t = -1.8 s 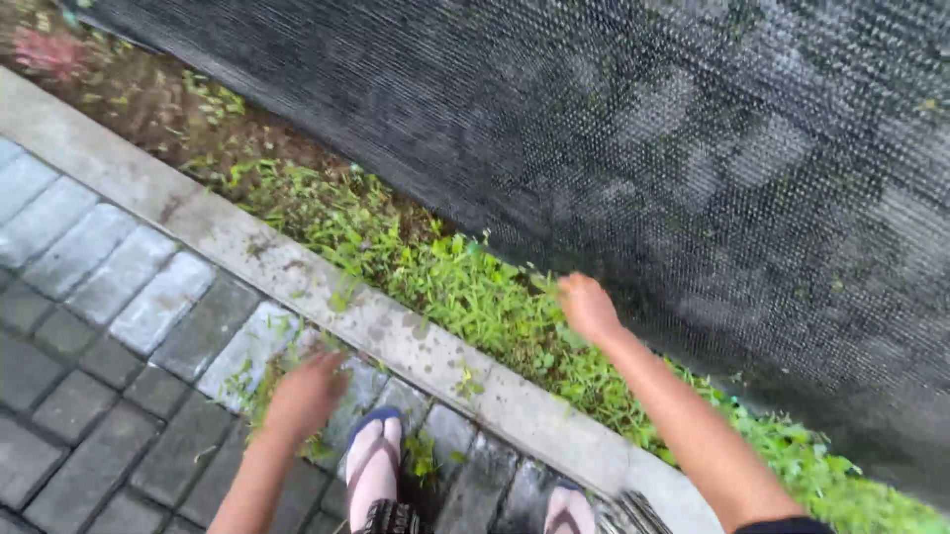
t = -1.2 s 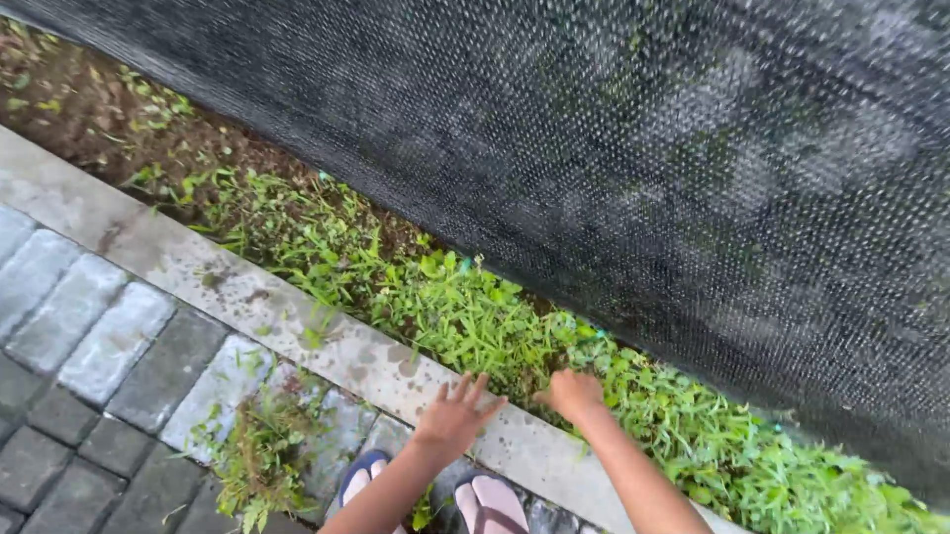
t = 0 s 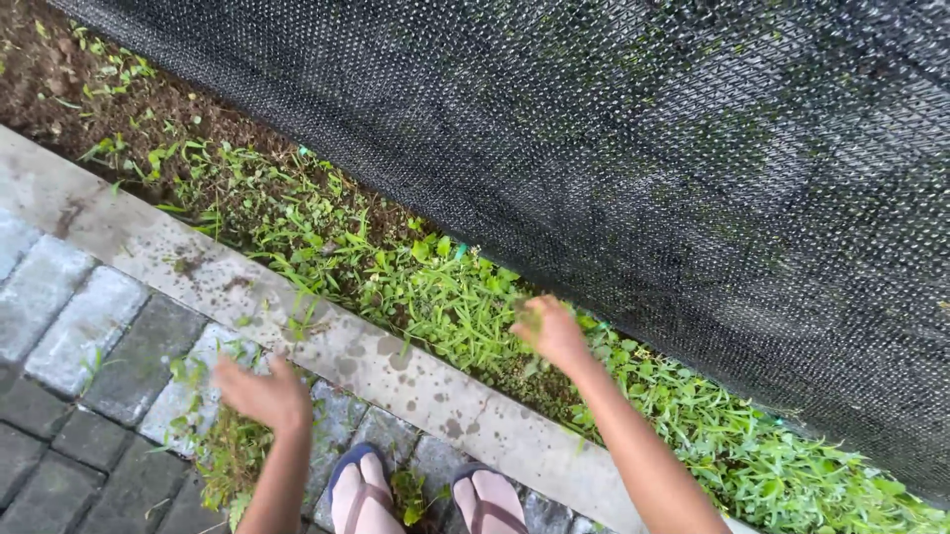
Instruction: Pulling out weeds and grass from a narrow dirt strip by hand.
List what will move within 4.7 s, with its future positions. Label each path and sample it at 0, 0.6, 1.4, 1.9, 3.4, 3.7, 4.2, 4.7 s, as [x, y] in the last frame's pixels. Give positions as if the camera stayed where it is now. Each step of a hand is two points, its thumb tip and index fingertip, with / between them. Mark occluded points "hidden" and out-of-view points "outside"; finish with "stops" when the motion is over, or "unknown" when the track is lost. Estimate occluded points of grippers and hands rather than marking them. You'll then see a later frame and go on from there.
leafy weed clump with roots: [527, 320] [500, 331] [212, 375] [152, 397] stops
left hand: [274, 357]/[218, 356] [425, 375]/[400, 325] [470, 368]/[468, 328] [434, 364]/[387, 301] [448, 287]/[427, 250] [431, 308]/[410, 276] [425, 312]/[417, 288] [427, 308]/[419, 284]
right hand: [522, 324]/[522, 310] [526, 339]/[508, 322] [377, 343]/[361, 312] [504, 286]/[508, 258] [521, 273]/[516, 257] [522, 293]/[508, 288] [495, 257]/[500, 249] [494, 273]/[489, 270]

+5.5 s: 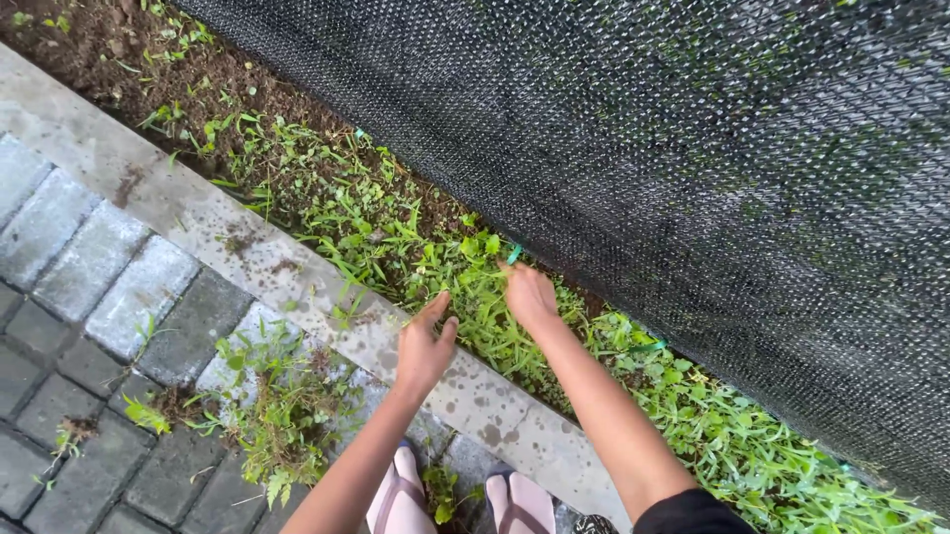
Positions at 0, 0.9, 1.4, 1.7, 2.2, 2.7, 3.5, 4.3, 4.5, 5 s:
broad-leaved green weed: [490, 261] [498, 279] [498, 299] [235, 419] [203, 427] stops
small weed tuft with muddy roots: hidden hidden hidden hidden [485, 252] [468, 246] [452, 236] [276, 380] [190, 385] [190, 385]
left hand: [451, 320]/[445, 291] [439, 308]/[443, 292] [484, 357]/[471, 342] [480, 325]/[471, 298] [430, 375]/[399, 309] [432, 374]/[399, 309] [431, 370]/[400, 307] [391, 291]/[361, 252] [412, 303]/[381, 262] [438, 375]/[409, 297]
right hand: [526, 285]/[502, 263] [528, 293]/[510, 288] [507, 323]/[496, 310] [390, 375]/[376, 329] [521, 284]/[508, 255] [479, 272]/[465, 255] [462, 262]/[453, 244] [393, 331]/[381, 324] [441, 301]/[444, 286] [553, 281]/[549, 277]

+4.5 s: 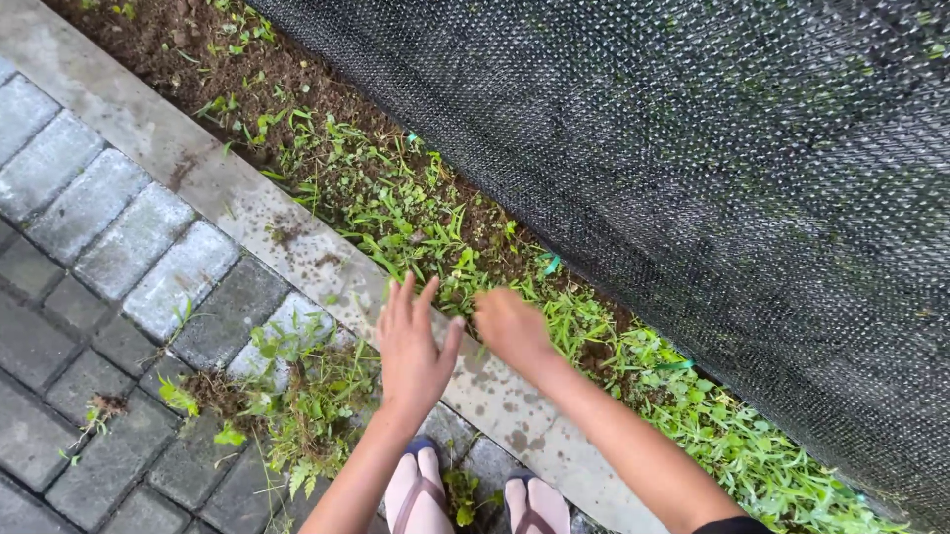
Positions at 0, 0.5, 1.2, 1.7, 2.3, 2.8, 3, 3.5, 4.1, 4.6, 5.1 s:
handful of grass and green weeds: hidden hidden [583, 299] [572, 303] [559, 308] hidden hidden hidden [624, 329] [612, 316] [600, 303]
left hand: [456, 322]/[427, 279] [467, 393]/[442, 312] [467, 391]/[444, 312] [468, 392]/[445, 315] [469, 389]/[446, 312] [463, 385]/[440, 309] stops
right hand: [476, 319]/[479, 303] [587, 304]/[583, 299] [590, 304]/[586, 303] [573, 290]/[565, 281] [590, 318]/[574, 313] [621, 264]/[627, 256] [591, 287]/[588, 283] [644, 327]/[645, 313] [626, 329]/[641, 321] [632, 310]/[628, 305] [624, 330]/[619, 304]

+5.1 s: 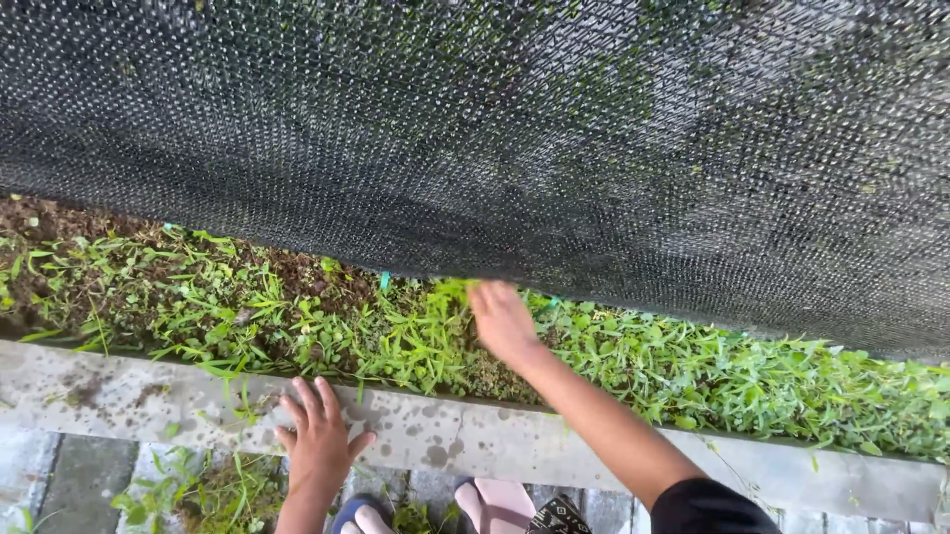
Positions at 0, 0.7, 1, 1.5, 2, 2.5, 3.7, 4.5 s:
handful of grass and green weeds: [457, 294] [445, 299] [440, 302] [568, 304] [582, 302] [596, 301] hidden hidden
right hand: [489, 304]/[473, 285] [518, 257]/[523, 236] [468, 327]/[460, 322] [576, 305]/[573, 296] [544, 260]/[549, 249] [602, 312]/[593, 303] [570, 263]/[585, 244] [576, 289]/[579, 269]

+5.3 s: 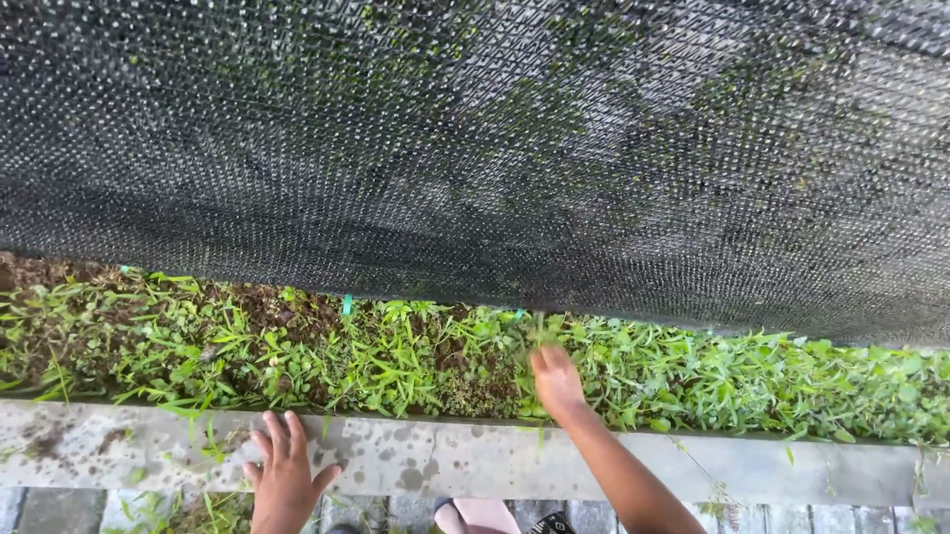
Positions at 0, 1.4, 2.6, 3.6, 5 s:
handful of grass and green weeds: [540, 337] [474, 328] [469, 339] [477, 370] [455, 369]
left hand: [339, 469]/[287, 412] [337, 475]/[285, 420] [340, 488]/[288, 432] [343, 492]/[290, 435] [346, 494]/[295, 436]
right hand: [548, 359]/[537, 356] [483, 346]/[483, 349] [479, 361]/[471, 360] [490, 382]/[493, 370] [488, 367]/[466, 353]

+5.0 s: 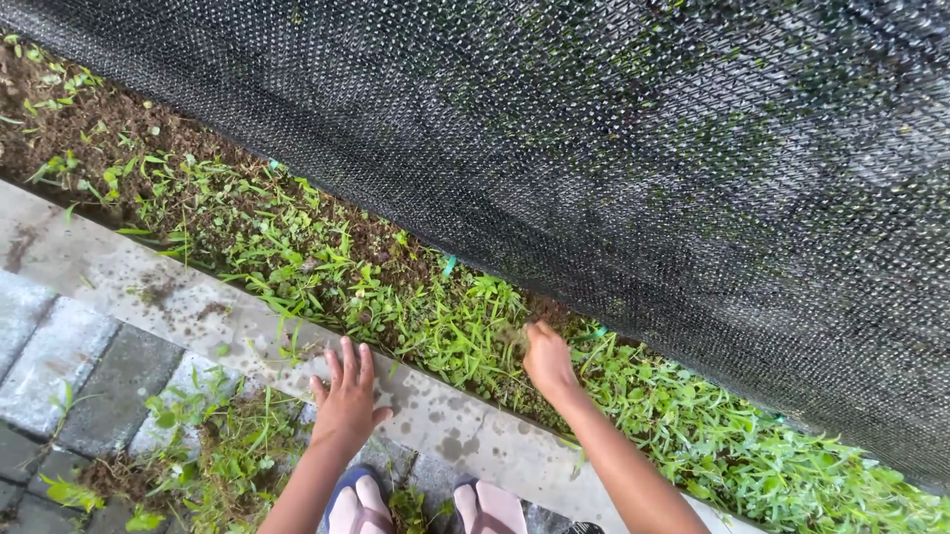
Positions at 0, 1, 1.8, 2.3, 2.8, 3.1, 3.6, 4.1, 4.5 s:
handful of grass and green weeds: [517, 340] [520, 328] [506, 328] [472, 339] [462, 353] [471, 341] [462, 351] [510, 340] [479, 349]
small green grass tuft: hidden hidden hidden [396, 318] [404, 326] [342, 310] [175, 414] [143, 430] [143, 430]
left hand: [391, 413]/[362, 344] [393, 413]/[362, 344] [393, 415]/[362, 346] [426, 365]/[432, 318] [404, 345]/[408, 343] [341, 321]/[344, 314] [194, 414]/[185, 410] [324, 355]/[301, 332] [369, 366]/[374, 349]
right hand: [550, 350]/[532, 328] [529, 366]/[545, 353] [527, 335]/[513, 328] [508, 349]/[489, 345] [496, 353]/[472, 335] [503, 343]/[488, 339] [495, 354]/[463, 347] [510, 353]/[518, 345] [511, 358]/[497, 343]

